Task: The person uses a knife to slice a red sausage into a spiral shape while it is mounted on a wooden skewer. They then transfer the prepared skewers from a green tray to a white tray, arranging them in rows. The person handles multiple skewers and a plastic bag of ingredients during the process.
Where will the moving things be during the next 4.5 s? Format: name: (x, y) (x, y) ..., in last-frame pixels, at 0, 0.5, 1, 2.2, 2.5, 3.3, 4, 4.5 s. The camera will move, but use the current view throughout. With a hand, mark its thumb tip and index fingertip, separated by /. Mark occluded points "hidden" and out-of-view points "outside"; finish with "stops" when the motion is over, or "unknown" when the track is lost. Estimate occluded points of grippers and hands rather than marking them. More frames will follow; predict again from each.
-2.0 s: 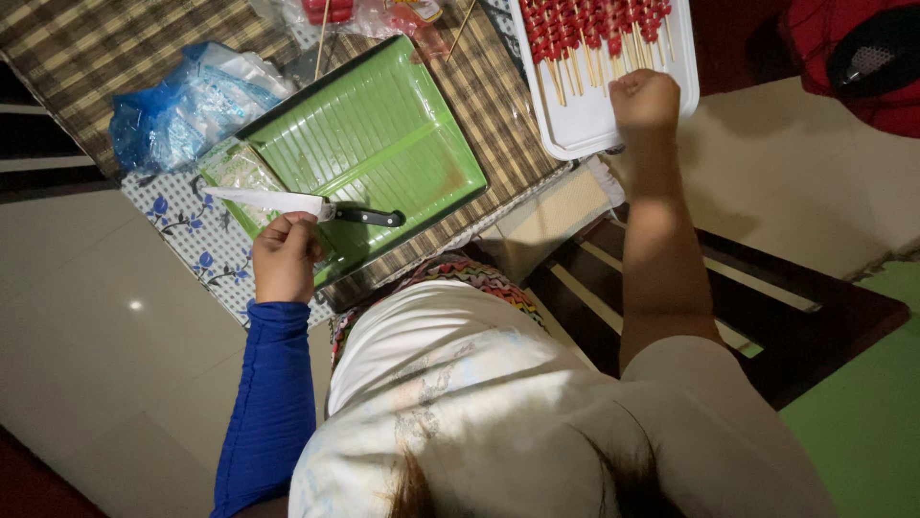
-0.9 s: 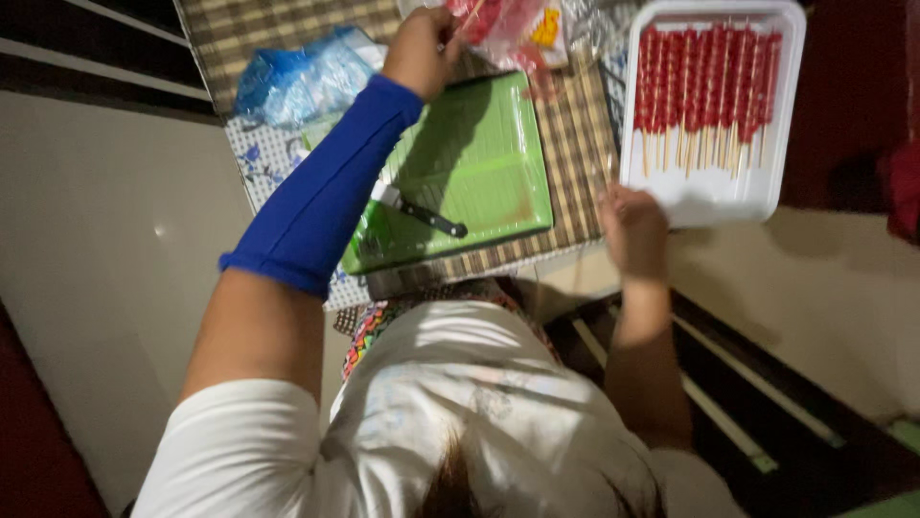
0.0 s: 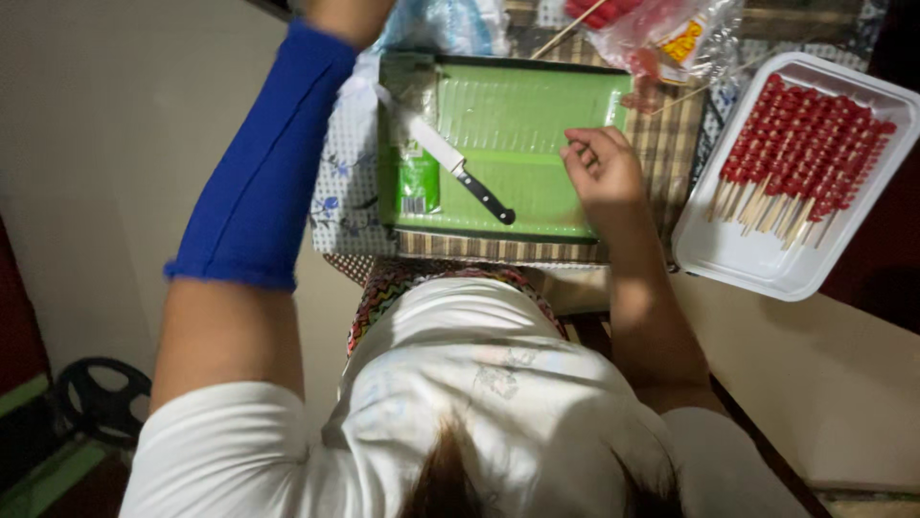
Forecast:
bare wooden skewer: (569, 27) (569, 27) (569, 27) (580, 4) (498, 115) stops
small pack of red sausages: (601, 10) (601, 10) (601, 10) (601, 10) (601, 10) (601, 10) outside outside
clear printed plastic bag: (668, 37) (668, 37) (668, 37) (668, 37) (668, 37) outside outside outside
right hand: (562, 152)/(566, 137) (540, 166)/(544, 154) (727, 186)/(771, 188) outside/(585, 1) (532, 133)/(534, 129) outside outside outside

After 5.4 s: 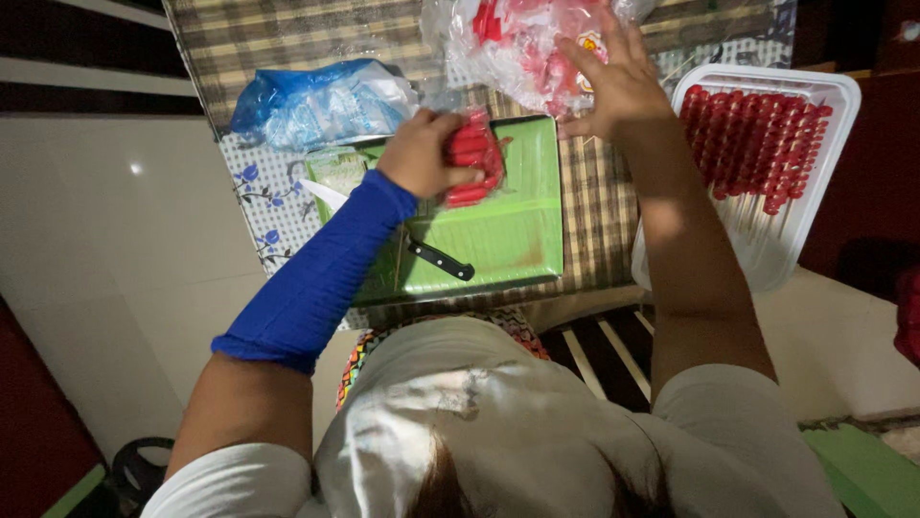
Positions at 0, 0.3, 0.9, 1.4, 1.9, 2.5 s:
small pack of red sausages: (470, 158) (471, 188) stops
clear printed plastic bag: (532, 46) (532, 53) (551, 19) outside outside outside
left hand: (473, 176)/(464, 118) (499, 144)/(508, 116) (521, 106)/(529, 103) (532, 46)/outside outside (542, 65)/outside
right hand: (565, 136)/(560, 40) (566, 112)/(560, 43) (571, 70)/(565, 34) (563, 5)/outside (533, 27)/outside (517, 20)/outside

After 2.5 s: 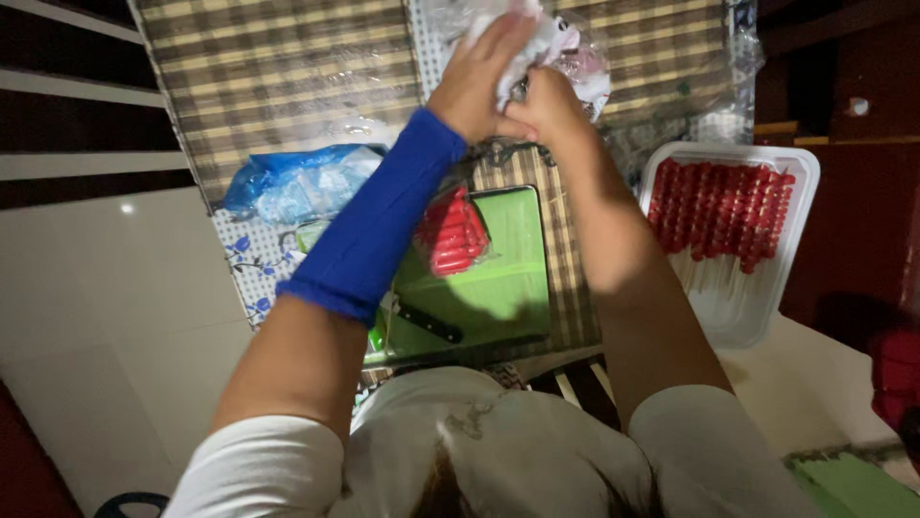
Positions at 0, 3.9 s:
clear printed plastic bag: (535, 60) (401, 260)
left hand: (526, 136)/(520, 15) (316, 261)/(314, 232)
right hand: (503, 98)/(519, 81) (508, 221)/(510, 225)

